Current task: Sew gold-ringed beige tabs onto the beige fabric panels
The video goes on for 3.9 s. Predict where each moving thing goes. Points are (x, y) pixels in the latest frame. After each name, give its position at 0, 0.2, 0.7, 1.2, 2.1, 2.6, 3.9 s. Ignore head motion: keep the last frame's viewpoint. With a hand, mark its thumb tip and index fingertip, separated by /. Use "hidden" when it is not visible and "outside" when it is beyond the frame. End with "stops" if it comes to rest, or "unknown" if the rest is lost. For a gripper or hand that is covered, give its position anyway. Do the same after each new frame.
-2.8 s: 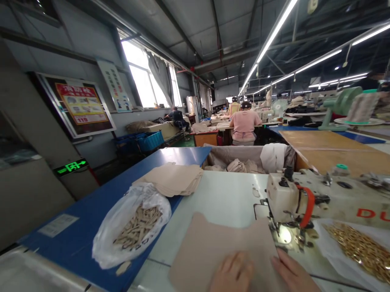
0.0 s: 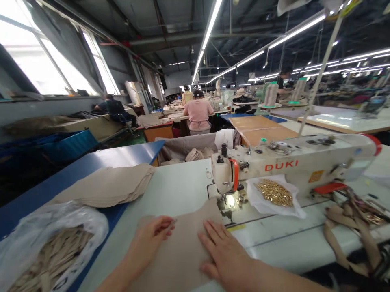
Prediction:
beige fabric panel: (180, 251) (178, 241) (214, 221) (218, 221) (215, 221) (181, 232) (181, 232)
small beige tab: (171, 225) (194, 208) (203, 205) (203, 204) (202, 203) (202, 202) (204, 206)
left hand: (168, 230)/(173, 223) (196, 208)/(200, 206) (202, 204)/(203, 205) (201, 203)/(201, 204) (200, 203)/(201, 203) (200, 203)/(203, 201) (203, 206)/(204, 205)
right hand: (202, 269)/(198, 234) (195, 273)/(198, 234) (271, 207)/(262, 198) (297, 204)/(291, 191) (298, 197)/(289, 193) (269, 192)/(265, 194) (240, 212)/(240, 209)

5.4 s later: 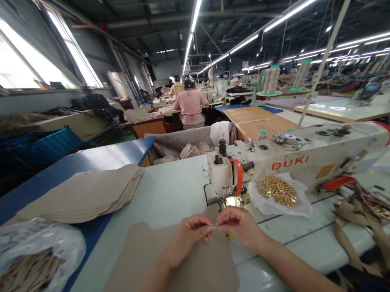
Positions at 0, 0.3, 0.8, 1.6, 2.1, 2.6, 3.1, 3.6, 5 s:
small beige tab: (211, 228) (211, 229) (212, 225) (212, 220) (211, 228) (210, 229) (212, 225) (214, 225) (220, 210)
gold metal ring: (216, 227) (215, 227) (214, 225) (215, 220) (214, 226) (212, 228) (215, 224) (216, 224) (223, 209)
left hand: (215, 227)/(213, 230) (215, 229)/(212, 230) (216, 226)/(211, 227) (211, 218)/(209, 225) (217, 225)/(214, 229) (212, 230)/(209, 231) (212, 228)/(209, 230) (212, 227)/(208, 227) (217, 224)/(221, 219)
right hand: (216, 231)/(218, 223) (218, 230)/(218, 228) (216, 227)/(217, 222) (216, 220)/(216, 219) (213, 226)/(216, 226) (214, 233)/(216, 232) (218, 225)/(218, 230) (217, 227)/(219, 224) (223, 218)/(225, 223)

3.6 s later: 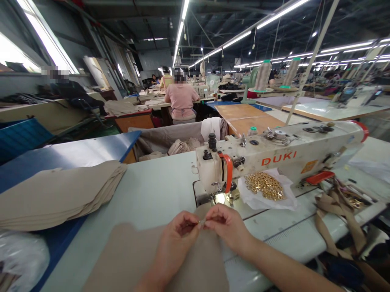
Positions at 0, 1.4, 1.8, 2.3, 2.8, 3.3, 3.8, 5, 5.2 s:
beige fabric panel: (152, 261) (152, 261) (152, 261) (156, 279) (157, 274) stops
small beige tab: (202, 224) (208, 208) (210, 210) (213, 216) stops
gold metal ring: (204, 222) (212, 207) (212, 211) hidden hidden hidden hidden hidden hidden
left hand: (200, 226)/(196, 226) (205, 223)/(209, 217) (209, 216)/(213, 223) (209, 216)/(213, 222) (211, 215)/(213, 222) (212, 215)/(213, 220) stops
right hand: (205, 226)/(208, 222) (211, 215)/(213, 221) (211, 213)/(214, 219) (233, 242)/(224, 240) (216, 236)/(215, 235) (216, 228)/(214, 226) (215, 230)/(214, 227) (215, 233)/(215, 233) (215, 232)/(215, 232)

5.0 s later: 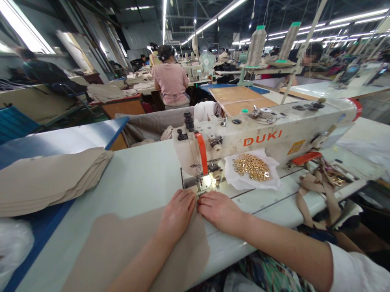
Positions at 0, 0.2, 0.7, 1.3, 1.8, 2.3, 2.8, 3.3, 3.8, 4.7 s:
beige fabric panel: (143, 247) (143, 248) (141, 253) (150, 235) (154, 224) (153, 228) (151, 234) (151, 229) stops
small beige tab: (197, 198) (197, 198) (196, 196) (202, 187) (201, 183) stops
left hand: (196, 198)/(199, 203) (197, 198)/(199, 203) (194, 201)/(200, 201) (201, 192)/(205, 191) (201, 186)/(205, 185) (201, 186)/(204, 185) (199, 193)/(202, 184) (198, 193)/(202, 185) (198, 190)/(202, 183) (197, 189)/(202, 183)
right hand: (199, 213)/(200, 213) (199, 212)/(200, 212) (199, 211)/(199, 209) (205, 201)/(205, 200) (205, 194)/(204, 194) stops

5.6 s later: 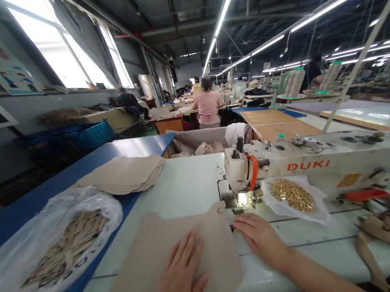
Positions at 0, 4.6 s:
beige fabric panel: (180, 253) (186, 175)
left hand: (204, 269)/(205, 239) (213, 232)/(214, 230)
right hand: (244, 228)/(231, 228) (233, 241)/(222, 230)

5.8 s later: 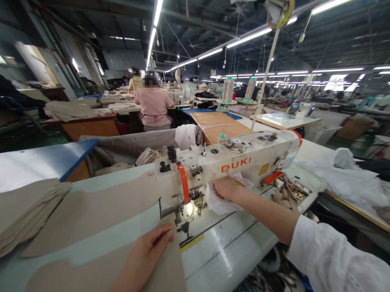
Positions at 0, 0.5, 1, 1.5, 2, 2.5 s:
gold metal ring: hidden (218, 182) (200, 218) (182, 231) (183, 229) (179, 233)
left hand: (171, 232)/(175, 235) (172, 232)/(176, 233) (173, 239)/(179, 238) (174, 240)/(181, 240) (176, 241)/(181, 245) (172, 240)/(176, 246)
right hand: (209, 187)/(213, 188) (220, 188)/(218, 188) (202, 222)/(200, 220) (184, 232)/(184, 232) (185, 232)/(182, 229) (183, 235)/(178, 233)

